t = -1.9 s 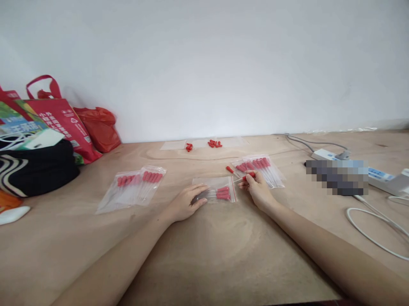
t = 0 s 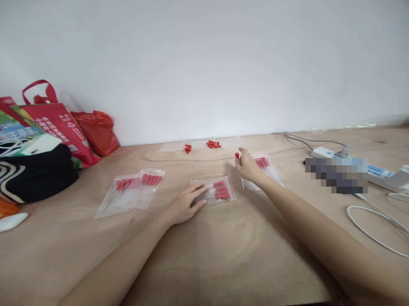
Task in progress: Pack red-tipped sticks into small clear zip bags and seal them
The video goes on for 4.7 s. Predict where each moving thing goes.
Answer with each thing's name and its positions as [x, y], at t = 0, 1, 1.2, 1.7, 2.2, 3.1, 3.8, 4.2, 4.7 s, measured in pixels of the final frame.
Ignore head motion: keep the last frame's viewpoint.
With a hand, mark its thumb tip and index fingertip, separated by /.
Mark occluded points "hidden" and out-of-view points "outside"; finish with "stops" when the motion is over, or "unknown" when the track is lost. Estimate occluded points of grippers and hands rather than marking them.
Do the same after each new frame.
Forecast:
red-tipped stick: [240, 167] [226, 182] [221, 184] hidden hidden hidden hidden hidden hidden
clear zip bag of red-tipped sticks: [213, 190] [213, 190] [213, 190] [213, 191] [213, 190] [211, 184] [215, 179] [217, 178] [218, 175]
left hand: [205, 201]/[210, 189] [205, 200]/[208, 186] [206, 201]/[209, 186] [205, 201]/[211, 189] [205, 201]/[211, 189] [195, 182]/[199, 173] [214, 196]/[221, 191] [210, 192]/[214, 187] [207, 190]/[211, 189]
right hand: [235, 163]/[236, 155] [235, 178]/[240, 176] [231, 182]/[235, 179] [226, 184]/[228, 187] [233, 185]/[225, 184] [232, 190]/[229, 187] [234, 187]/[227, 189] [234, 189]/[226, 184] [235, 185]/[228, 185]

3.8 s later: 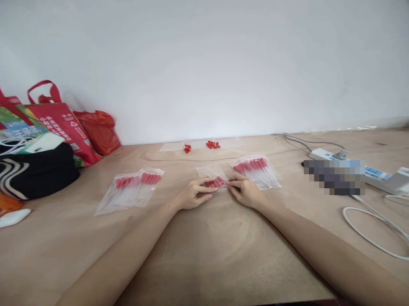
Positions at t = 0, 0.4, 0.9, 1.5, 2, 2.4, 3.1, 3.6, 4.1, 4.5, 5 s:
clear zip bag of red-tipped sticks: [213, 178] [214, 177] [215, 175] [215, 175] [215, 176] [213, 174] [212, 175] [198, 171] [190, 171] stops
clear zip bag of red-tipped sticks: [255, 172] [255, 172] [255, 172] [255, 172] [255, 172] [255, 172] [255, 172] [255, 172] [255, 173] [247, 164] [221, 174]
left hand: [212, 196]/[219, 191] [207, 191]/[212, 186] [205, 189]/[209, 189] [205, 187]/[209, 184] [207, 187]/[213, 187] [207, 187]/[213, 185] [203, 187]/[209, 187] [185, 180]/[189, 179] [189, 184]/[194, 175] [195, 182]/[198, 174] [212, 183]/[214, 173]
right hand: [231, 187]/[224, 189] [231, 189]/[223, 183] [232, 185]/[226, 185] [235, 182]/[232, 184] [230, 185]/[227, 183] [214, 185]/[213, 184] [225, 180]/[226, 181] [242, 163]/[251, 165] [253, 169]/[263, 169] [246, 154]/[252, 156] [228, 173]/[228, 173]

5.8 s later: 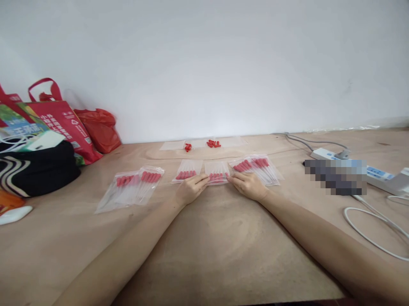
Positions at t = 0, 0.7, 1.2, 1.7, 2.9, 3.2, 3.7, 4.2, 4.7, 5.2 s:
clear zip bag of red-tipped sticks: [188, 171] [188, 171] [188, 171] [188, 171] [188, 171] [188, 171] [188, 171] [178, 172] [174, 173] [174, 173]
clear zip bag of red-tipped sticks: [217, 173] [217, 172] [215, 171] [215, 173] [204, 170] [179, 162] [180, 169] [178, 168] stops
clear zip bag of red-tipped sticks: [245, 169] [245, 169] [245, 169] [245, 169] [245, 169] [247, 173] [247, 174] [242, 179] [226, 172] [219, 177]
left hand: [207, 184]/[210, 182] [208, 183]/[211, 184] [208, 184]/[213, 182] [206, 184]/[212, 183] [192, 175]/[199, 172] [169, 164]/[171, 164] [177, 179]/[177, 175] [172, 176]/[174, 168] [214, 182]/[213, 165] [209, 182]/[214, 178]
right hand: [233, 181]/[229, 181] [233, 180]/[231, 182] [217, 183]/[215, 182] [220, 182]/[221, 183] [243, 165]/[251, 165] [243, 168]/[256, 165] [243, 170]/[254, 173] [234, 175]/[240, 174] [230, 170]/[225, 168] [233, 179]/[229, 181]

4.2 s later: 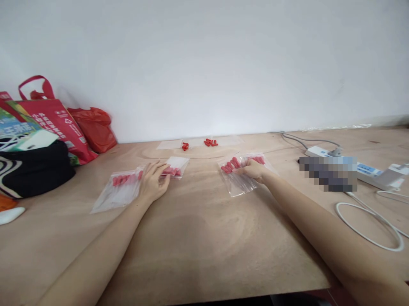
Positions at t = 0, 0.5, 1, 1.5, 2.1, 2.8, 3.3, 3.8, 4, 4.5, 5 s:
clear zip bag of red-tipped sticks: [237, 176] [222, 170] [216, 174] [214, 172] [213, 171] [213, 172] [214, 170] [209, 171] [204, 169] [199, 169] [197, 168]
clear zip bag of red-tipped sticks: [257, 162] [257, 162] [257, 162] [257, 162] [257, 162] [257, 162] [257, 162] [257, 162] [257, 168] [257, 168] [237, 158]
left hand: [169, 176]/[171, 167] [211, 180]/[210, 164] [206, 180]/[211, 177] [204, 182]/[208, 180] [203, 182]/[207, 181] [204, 182]/[209, 182] [203, 181]/[206, 181] [210, 187]/[215, 177] [204, 182]/[210, 176] [199, 179]/[202, 173] [207, 177]/[207, 165]
right hand: [230, 173]/[237, 172] [227, 169]/[222, 167] [230, 177]/[226, 179] [228, 182]/[224, 181] [228, 180]/[223, 179] [219, 181]/[219, 182] [226, 176]/[232, 176] [229, 169]/[233, 167] [253, 162]/[267, 158] [252, 167]/[262, 167] [234, 158]/[235, 154]

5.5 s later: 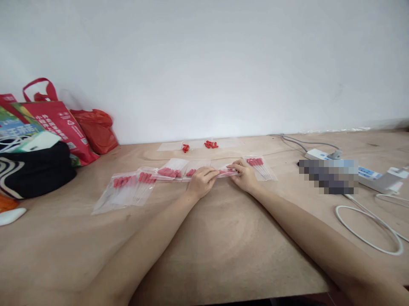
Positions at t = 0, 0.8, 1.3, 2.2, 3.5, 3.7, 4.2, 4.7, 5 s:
clear zip bag of red-tipped sticks: [260, 168] [260, 168] [260, 168] [260, 168] [261, 169] [255, 162] [210, 157] [214, 176] [215, 177]
left hand: [217, 176]/[221, 174] [213, 181]/[217, 182] [214, 181]/[217, 181] [212, 182]/[217, 184] [217, 183]/[218, 174] [217, 179]/[217, 171] [209, 161]/[208, 156] [208, 180]/[215, 176] [206, 187]/[210, 186]
right hand: [232, 173]/[227, 168] [237, 180]/[233, 179] [220, 181]/[219, 181] [237, 181]/[236, 181] [254, 168]/[260, 165] [250, 162]/[253, 159] [213, 160]/[216, 158] [229, 183]/[223, 181] [230, 184]/[223, 182]

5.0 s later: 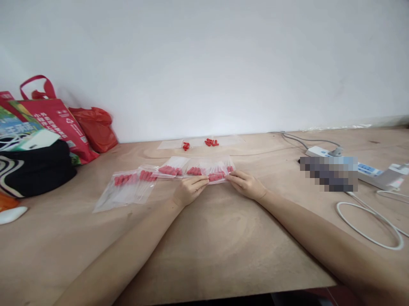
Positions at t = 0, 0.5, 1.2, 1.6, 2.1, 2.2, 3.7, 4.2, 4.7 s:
clear zip bag of red-tipped sticks: [174, 167] [174, 167] [174, 167] [174, 167] [174, 167] [174, 167] [191, 163] [207, 163] [207, 163]
clear zip bag of red-tipped sticks: [224, 165] [224, 165] [224, 165] [224, 165] [224, 165] [224, 165] [236, 163] stops
clear zip bag of red-tipped sticks: [216, 174] [216, 173] [215, 173] [217, 173] [217, 173] [216, 173] [224, 170] stops
left hand: [206, 185]/[211, 183] [204, 183]/[208, 182] [207, 183]/[212, 183] [206, 183]/[210, 184] [205, 181]/[209, 182] [206, 182]/[210, 182] [191, 163]/[185, 160] [158, 168]/[151, 167] unknown
right hand: [231, 181]/[224, 180] [234, 180]/[229, 180] [214, 182]/[212, 182] [227, 180]/[223, 180] [230, 183]/[227, 175] [224, 183]/[220, 175] [244, 169]/[243, 168] stops

